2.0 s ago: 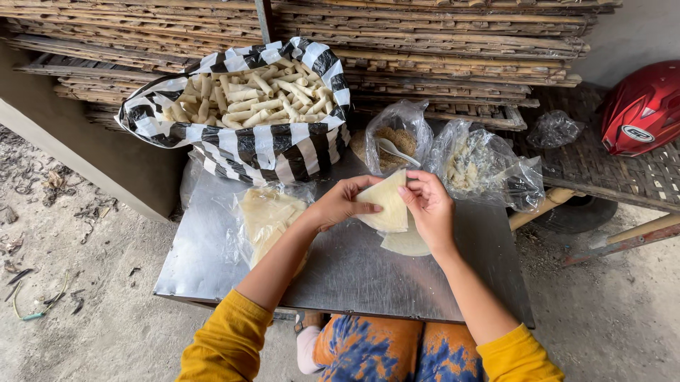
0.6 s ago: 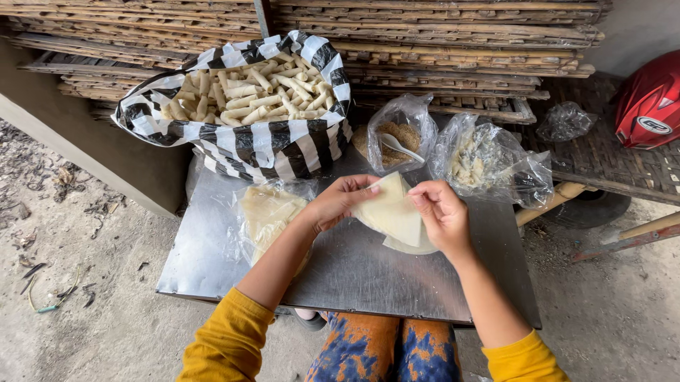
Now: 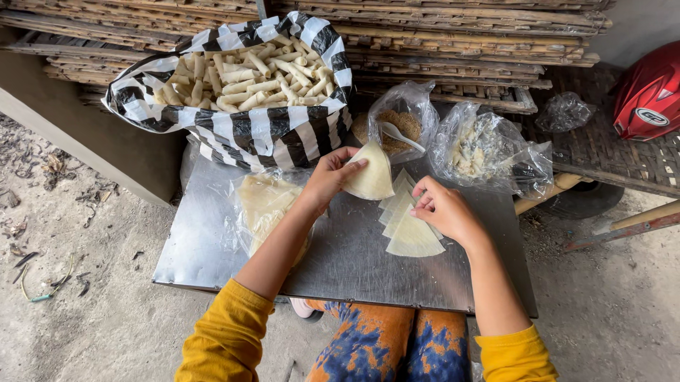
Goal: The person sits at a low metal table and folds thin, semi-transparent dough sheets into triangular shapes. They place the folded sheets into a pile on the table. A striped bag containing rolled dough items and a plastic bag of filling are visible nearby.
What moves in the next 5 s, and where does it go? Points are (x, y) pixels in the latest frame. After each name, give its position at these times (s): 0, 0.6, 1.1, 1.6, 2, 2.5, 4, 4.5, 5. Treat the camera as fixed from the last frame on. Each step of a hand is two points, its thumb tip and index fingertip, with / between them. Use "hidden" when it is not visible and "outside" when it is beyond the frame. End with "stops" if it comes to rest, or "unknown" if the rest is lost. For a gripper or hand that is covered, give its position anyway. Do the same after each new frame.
stack of triangular dough sheets: (371, 175) (383, 195) (385, 208) (371, 195) (369, 181) (371, 185) (358, 152) (361, 154) (371, 169)
left hand: (363, 161)/(368, 157) (381, 183)/(389, 179) (386, 189)/(397, 187) (373, 177)/(378, 176) (364, 164)/(367, 163) (367, 168)/(370, 167) (348, 141)/(351, 137) (353, 143)/(355, 138) (367, 158)/(367, 153)
right hand: (411, 212)/(417, 196) (410, 186)/(416, 161) (411, 187)/(414, 180) (395, 210)/(395, 206) (402, 245)/(401, 241) (413, 222)/(415, 210) (425, 265)/(421, 254) (425, 253)/(424, 241) (429, 240)/(436, 238)

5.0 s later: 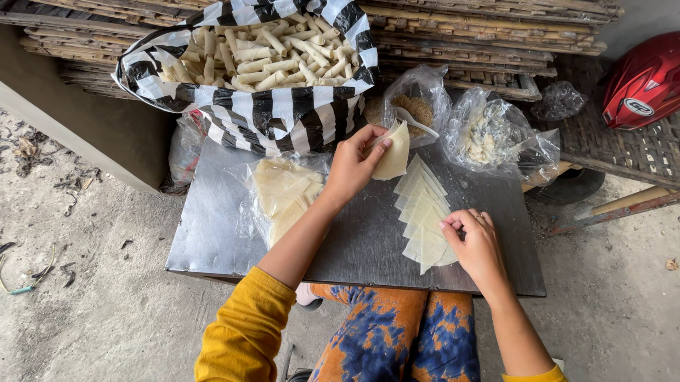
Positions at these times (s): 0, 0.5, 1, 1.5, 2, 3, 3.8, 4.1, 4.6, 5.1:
stack of triangular dough sheets: (391, 154) (391, 154) (393, 159) (408, 194) (407, 195) (394, 180) (386, 165) stops
thin triangular dough sheet: hidden hidden hidden hidden hidden (430, 214) (423, 214) (433, 277) (435, 254) (430, 249)
left hand: (388, 142)/(387, 138) (388, 142)/(387, 137) (391, 146)/(391, 142) (407, 180)/(413, 171) (408, 174)/(413, 180) (395, 157)/(397, 162) (385, 144)/(387, 148) stops
right hand: (443, 225)/(449, 223) (443, 223)/(446, 223) (439, 218)/(444, 217) (416, 189)/(425, 178) (426, 186)/(434, 176) (442, 193)/(445, 189) (438, 198)/(439, 186) (440, 257)/(436, 239) (444, 239)/(455, 229) (440, 233)/(451, 225)

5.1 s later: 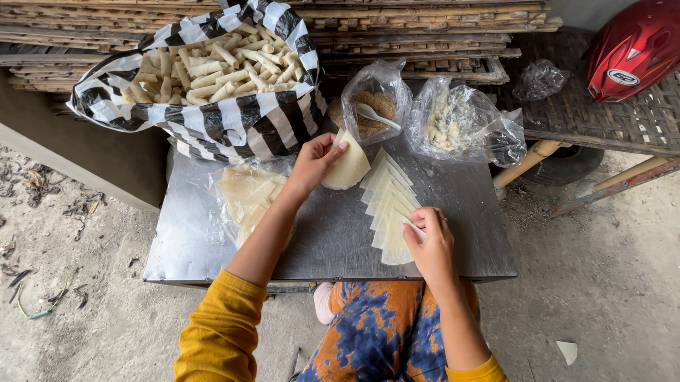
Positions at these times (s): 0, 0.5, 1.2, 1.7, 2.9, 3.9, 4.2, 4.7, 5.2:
stack of triangular dough sheets: (345, 163) (370, 204) (419, 305) (394, 303) (371, 277) (356, 256) stops
thin triangular dough sheet: (399, 242) (413, 249) (417, 253) (417, 253) hidden hidden hidden hidden hidden
thin triangular dough sheet: hidden hidden hidden (404, 290) (412, 259) stops
left hand: (345, 143)/(349, 147) (373, 186)/(380, 184) (401, 270)/(416, 275) (371, 270)/(384, 274) (351, 251)/(357, 254) (337, 237)/(343, 240) stops
right hand: (406, 226)/(415, 216) (424, 229)/(433, 214) (436, 289)/(445, 280) (425, 310)/(430, 308) (425, 242)/(436, 227) (394, 174)/(404, 162) (395, 171)/(407, 154) (402, 162)/(403, 160) (391, 176)/(398, 151)

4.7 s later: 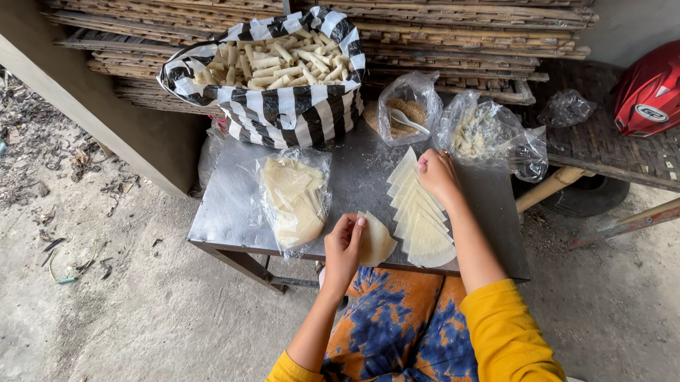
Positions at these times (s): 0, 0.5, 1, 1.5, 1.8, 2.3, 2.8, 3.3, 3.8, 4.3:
left hand: (362, 220)/(364, 223) (363, 218)/(366, 221) (363, 218)/(366, 222) (364, 217)/(366, 221) (363, 217)/(366, 222) (362, 218)/(365, 222) (363, 219)/(366, 222) (361, 219)/(365, 223) (362, 219)/(366, 222) (374, 211)/(380, 216)
right hand: (424, 164)/(424, 163) (413, 174)/(421, 152) (418, 164)/(430, 147) (416, 181)/(418, 178) (415, 178)/(419, 175) (418, 164)/(419, 165) (414, 190)/(418, 187) (415, 183)/(420, 182) (417, 183)/(422, 181) (421, 182)/(418, 172)

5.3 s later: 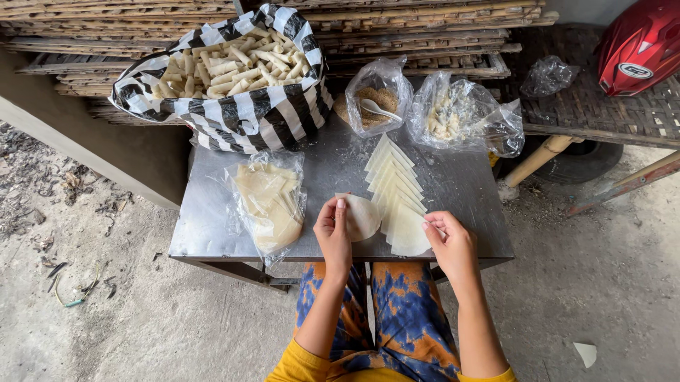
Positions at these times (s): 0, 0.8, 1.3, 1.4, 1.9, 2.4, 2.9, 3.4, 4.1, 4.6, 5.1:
stack of triangular dough sheets: (359, 218) (364, 219) (405, 243) (407, 247) (410, 248) stops
left hand: (341, 202)/(350, 196) (350, 204)/(355, 197) (395, 228)/(389, 214) (397, 233)/(385, 215) (400, 237)/(391, 224) (400, 239)/(394, 238) (397, 239)/(394, 236) (398, 239)/(396, 236) (406, 191)/(409, 180) (411, 143)/(417, 137) (411, 141)/(413, 136)
right hand: (424, 224)/(426, 217) (420, 232)/(427, 219) (411, 234)/(416, 218) (416, 237)/(423, 222) (421, 239)/(431, 224) (436, 228)/(439, 220) (475, 132)/(471, 124) (462, 126)/(435, 113) (464, 124)/(438, 117) (462, 125)/(440, 117) (478, 125)/(457, 111)

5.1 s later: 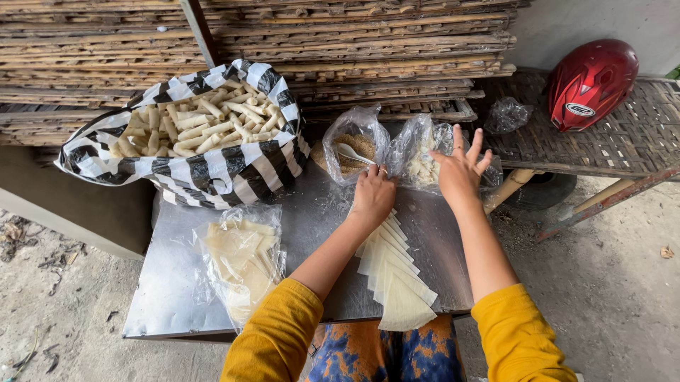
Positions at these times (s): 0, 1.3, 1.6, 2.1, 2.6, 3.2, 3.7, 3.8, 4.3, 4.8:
left hand: (388, 186)/(390, 181) (390, 292)/(362, 253) (391, 292)/(362, 253) (391, 292)/(362, 254) (391, 293)/(362, 255) (389, 294)/(362, 256) stops
right hand: (452, 168)/(430, 155) (407, 276)/(390, 270) (427, 284)/(385, 276) (432, 276)/(390, 273) (432, 276)/(399, 279) (425, 251)/(380, 268) (424, 232)/(376, 235) (421, 238)/(378, 227) (420, 237)/(370, 238) (422, 233)/(368, 254)

